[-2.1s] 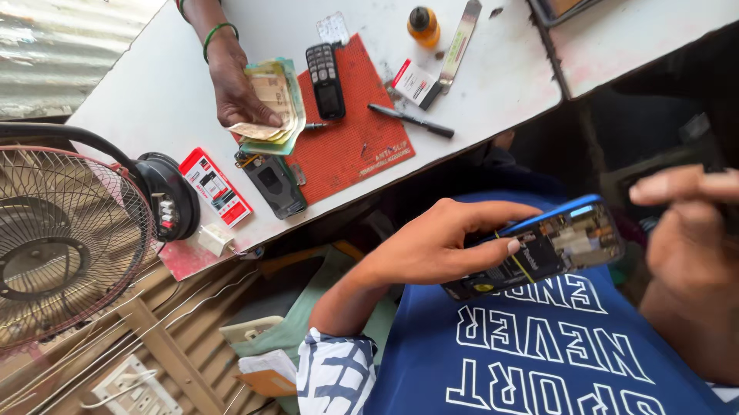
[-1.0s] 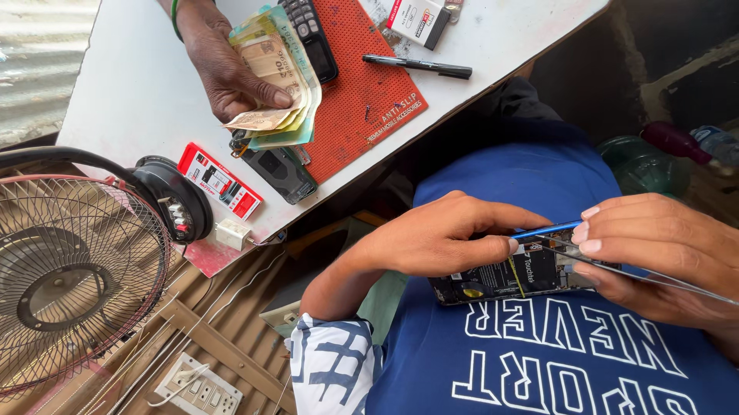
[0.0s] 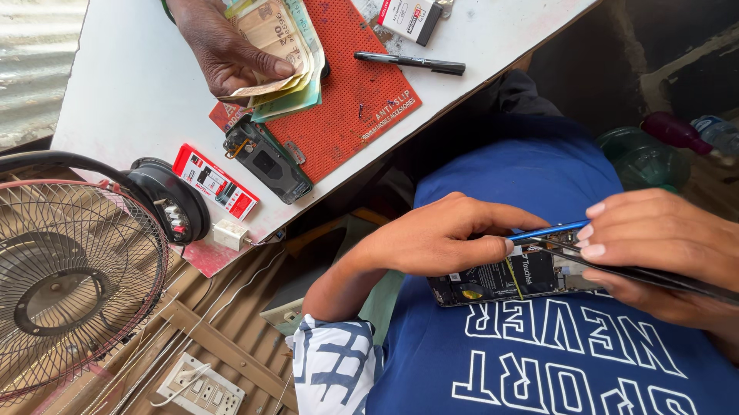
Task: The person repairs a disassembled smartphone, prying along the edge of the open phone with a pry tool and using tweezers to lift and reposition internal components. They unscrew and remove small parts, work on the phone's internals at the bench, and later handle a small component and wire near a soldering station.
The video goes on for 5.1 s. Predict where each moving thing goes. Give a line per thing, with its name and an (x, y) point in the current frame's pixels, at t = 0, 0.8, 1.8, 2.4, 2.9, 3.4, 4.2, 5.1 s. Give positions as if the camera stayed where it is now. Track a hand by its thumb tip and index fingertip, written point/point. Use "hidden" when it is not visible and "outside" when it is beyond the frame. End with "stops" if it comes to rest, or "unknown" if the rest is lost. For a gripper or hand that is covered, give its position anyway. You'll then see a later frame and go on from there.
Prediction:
opened blue smartphone: (516, 265) (546, 262) (571, 251) (593, 238) (604, 229) (609, 227) (621, 231) (634, 230)
black tweezers: (647, 274) (668, 245) (717, 223) outside outside outside outside outside
left hand: (501, 248)/(543, 226) (526, 236)/(568, 215) (542, 228)/(588, 208) (563, 215)/(612, 196) (574, 206)/(623, 188) (587, 196)/(642, 171) (605, 200)/(653, 181) (620, 201)/(667, 188)
right hand: (589, 276)/(595, 245) (605, 245)/(618, 227) (675, 229)/(688, 205) (690, 226)/(715, 199) (699, 231)/(717, 196) (705, 220)/(720, 183) (718, 251)/(714, 220) (731, 246)/(738, 218)

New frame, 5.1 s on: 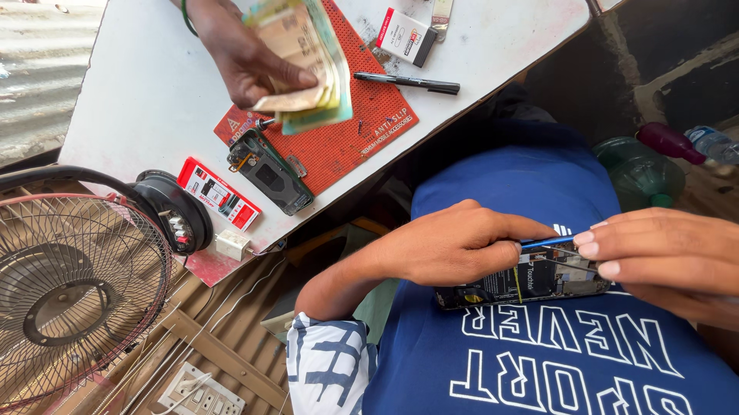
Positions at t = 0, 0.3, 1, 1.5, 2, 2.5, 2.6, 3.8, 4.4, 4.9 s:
opened blue smartphone: (523, 274) (523, 275) (532, 279) (519, 280) (451, 288) (364, 309) (354, 311) (497, 280) (592, 280) (607, 267)
black tweezers: (652, 285) (651, 283) (675, 287) (662, 287) hidden hidden hidden (660, 323) outside outside
left hand: (508, 250)/(554, 237) (507, 252)/(553, 237) (518, 273)/(559, 247) (503, 277)/(546, 249) (435, 294)/(473, 269) (351, 320)/(384, 292) (341, 321)/(373, 294) (482, 267)/(508, 244) (574, 265)/(595, 237) (572, 259)/(590, 212)
right hand: (614, 286)/(608, 265) (607, 283)/(598, 261) (625, 290)/(617, 270) (611, 292)/(606, 275) (551, 292)/(538, 290) (453, 322)/(444, 316) (447, 324)/(438, 318) (601, 308)/(623, 288) outside outside

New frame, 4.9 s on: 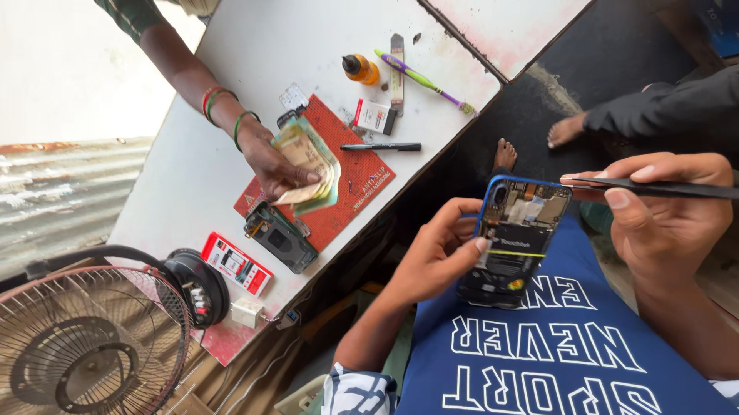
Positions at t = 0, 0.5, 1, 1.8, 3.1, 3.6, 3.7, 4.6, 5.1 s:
opened blue smartphone: (514, 242) (501, 259) (498, 257) (506, 247) (503, 240) (504, 242) (506, 241) (513, 240) (514, 237)
black tweezers: (658, 188) (645, 199) (629, 271) (551, 239) (666, 211) (633, 246) (674, 236) (557, 220) (517, 236)
left hand: (485, 240)/(493, 204) (481, 236)/(481, 193) (480, 229)/(476, 196) (485, 221)/(496, 177) (491, 210)/(491, 177) (499, 215)/(493, 178) (497, 215)/(496, 178) (497, 221)/(510, 174) (484, 226)/(508, 161)
right hand: (616, 186)/(643, 169) (590, 202)/(617, 179) (565, 254)/(595, 236) (541, 244)/(535, 220) (663, 196)/(611, 201) (586, 246)/(591, 222) (610, 235)/(602, 224) (548, 237)/(553, 215) (512, 249)/(513, 221)

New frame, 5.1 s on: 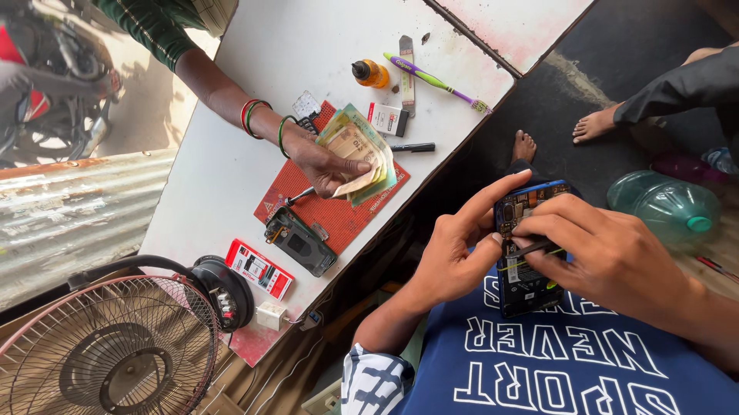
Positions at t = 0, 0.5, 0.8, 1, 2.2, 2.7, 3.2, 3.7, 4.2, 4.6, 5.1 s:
black tweezers: (531, 247) (528, 231) (530, 237) (533, 246) (647, 266) (680, 237) (673, 242) (636, 268) (666, 226) (668, 246) (670, 222)
left hand: (497, 238)/(519, 172) (497, 236)/(522, 167) (503, 230)/(523, 172) (504, 228)/(521, 175) (506, 230)/(511, 178) (531, 225)/(508, 185) (544, 229)/(521, 189) (545, 226)/(524, 187) (542, 223)/(520, 185) (542, 227)/(520, 187) (541, 230)/(520, 191)
right hand: (527, 260)/(526, 232) (522, 246)/(532, 221) (522, 251)/(529, 226) (525, 264)/(526, 235) (600, 251)/(604, 236) (635, 248)/(619, 229) (611, 252)/(609, 228) (583, 263)/(592, 233) (605, 235)/(602, 217) (606, 249)/(603, 231) (619, 239)/(611, 224)

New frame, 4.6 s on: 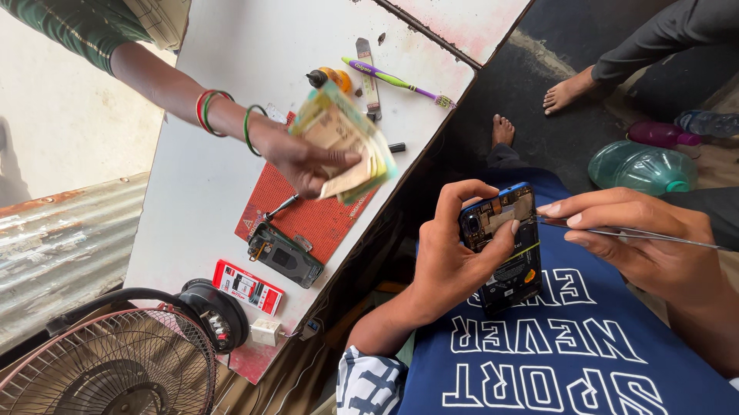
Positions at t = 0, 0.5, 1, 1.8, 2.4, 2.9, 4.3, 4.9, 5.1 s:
opened blue smartphone: (506, 250) (506, 251) (506, 251) (504, 249) (507, 246) (509, 245) (307, 325) (303, 328) (300, 337)
black tweezers: (635, 234) (636, 207) (630, 232) (598, 265) (593, 270) (585, 284) (399, 100) stops
left hand: (514, 225)/(489, 188) (514, 228)/(490, 191) (512, 230)/(487, 188) (484, 213)/(486, 188) (463, 196)/(485, 185) (513, 218)/(488, 188) (276, 325)/(265, 317) (274, 327)/(264, 319) (270, 338)/(264, 329)
right hand: (578, 240)/(574, 222) (591, 228)/(582, 213) (599, 251)/(595, 230) (564, 261)/(558, 248) (559, 261)/(554, 246) (570, 285)/(559, 253) (361, 171)/(357, 167) (319, 247)/(290, 238) (307, 251)/(279, 236)

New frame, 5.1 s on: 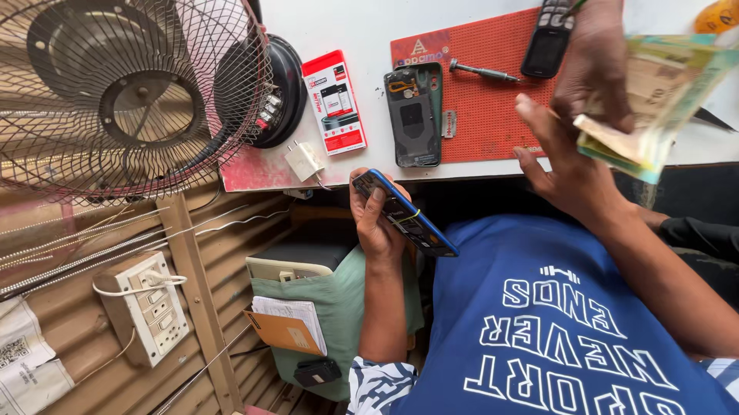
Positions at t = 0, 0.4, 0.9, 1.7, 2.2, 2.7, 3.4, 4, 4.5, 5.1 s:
opened blue smartphone: (405, 213) (382, 190) (366, 193) (380, 177) (376, 169) (373, 168) (359, 170) stops
blue phone back cover with black inside: (412, 116) (409, 113) (378, 105) (393, 99) (382, 94) (384, 89) (404, 88) (372, 80) stops
dark green phone case: (434, 101) (434, 101) (398, 89) (380, 92) stops
left hand: (380, 188)/(370, 172) (358, 159)/(360, 149) (339, 160)/(341, 146) (362, 148)/(359, 140) (362, 137)/(357, 130) (360, 132)/(356, 123) (344, 136)/(345, 127) (348, 138)/(349, 129) (343, 140)/(343, 132) (345, 136)/(344, 126)
right hand: (512, 152)/(512, 110) (421, 159)/(418, 136) (410, 154)/(404, 147) (403, 113)/(398, 80) (388, 134)/(387, 87) (386, 140)/(385, 78) (418, 114)/(433, 44) (382, 117)/(392, 109) (379, 116)/(391, 107) (449, 83)/(451, 83)

